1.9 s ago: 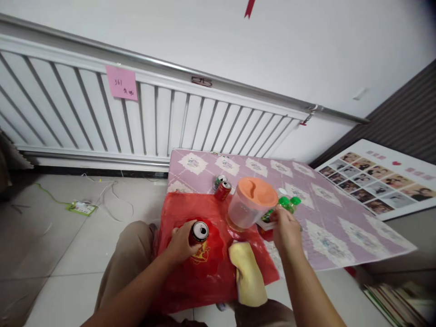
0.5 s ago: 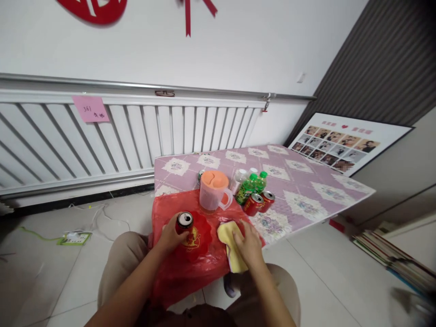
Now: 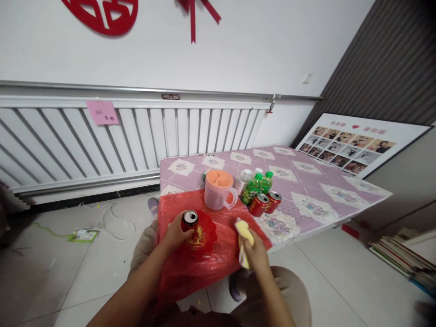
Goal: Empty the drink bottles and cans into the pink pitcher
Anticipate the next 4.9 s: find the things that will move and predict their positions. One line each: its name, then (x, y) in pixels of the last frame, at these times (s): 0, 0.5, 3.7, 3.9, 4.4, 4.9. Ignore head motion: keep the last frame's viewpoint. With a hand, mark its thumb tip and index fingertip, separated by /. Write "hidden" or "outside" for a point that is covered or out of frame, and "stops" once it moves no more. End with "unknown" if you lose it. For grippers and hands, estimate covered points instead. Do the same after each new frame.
yellow cloth: (244, 240) (215, 226) (198, 236) (200, 235) (200, 234) (197, 237)
right hand: (246, 236)/(247, 229) (216, 220)/(215, 205) (201, 235)/(196, 220) (202, 234)/(197, 220) (202, 232)/(199, 218) (200, 236)/(195, 221)

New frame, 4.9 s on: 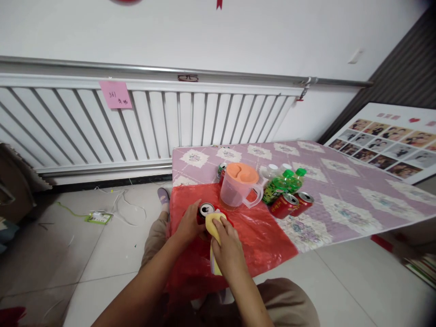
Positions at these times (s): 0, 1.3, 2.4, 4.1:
yellow cloth: (215, 238) (241, 242) (247, 231) (253, 241)
left hand: (208, 224)/(202, 201) (206, 224)/(206, 204) (207, 214)/(202, 197) unknown
right hand: (218, 236)/(212, 219) (244, 239)/(238, 222) (251, 243)/(251, 230) (256, 245)/(259, 231)

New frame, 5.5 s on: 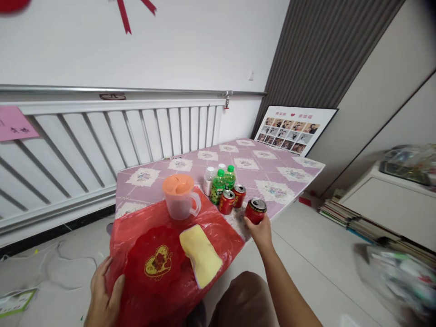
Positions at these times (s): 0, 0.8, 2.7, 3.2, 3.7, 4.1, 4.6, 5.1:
red drink can: hidden hidden hidden hidden (164, 186) (145, 202) (134, 242) (146, 250)

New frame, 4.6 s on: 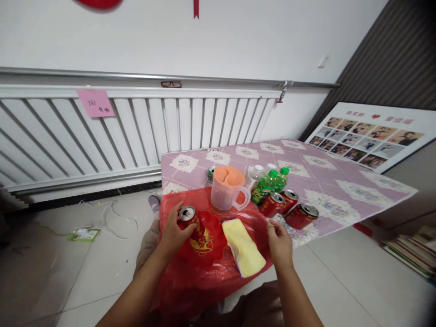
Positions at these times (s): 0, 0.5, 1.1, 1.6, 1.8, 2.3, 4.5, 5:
pink pitcher with orange lid: (227, 188) (227, 188) (227, 188) (227, 188) (227, 188) (227, 188) (247, 182) (247, 215)
red drink can: (189, 221) (199, 231) (208, 236) (199, 233) (201, 231) (202, 228) (200, 224) (199, 223)
left hand: (192, 222)/(183, 202) (202, 236)/(192, 212) (199, 245)/(198, 218) (202, 246)/(197, 222) (204, 240)/(193, 218) (201, 238)/(196, 210) (201, 232)/(197, 211) (201, 232)/(196, 212)
right hand: (268, 222)/(266, 220) (201, 244)/(208, 222) (207, 252)/(214, 227) (207, 252)/(213, 225) (203, 245)/(207, 222) (204, 238)/(206, 214) (279, 171)/(279, 186) (266, 194)/(272, 208)

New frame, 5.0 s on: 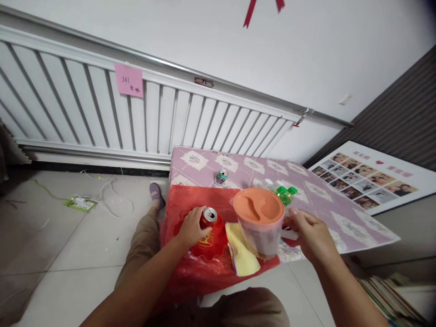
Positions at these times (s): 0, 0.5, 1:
pink pitcher with orange lid: (260, 222) (251, 222) (245, 222)
right hand: (286, 207)/(286, 221) (270, 206)/(273, 215) (257, 202)/(263, 210)

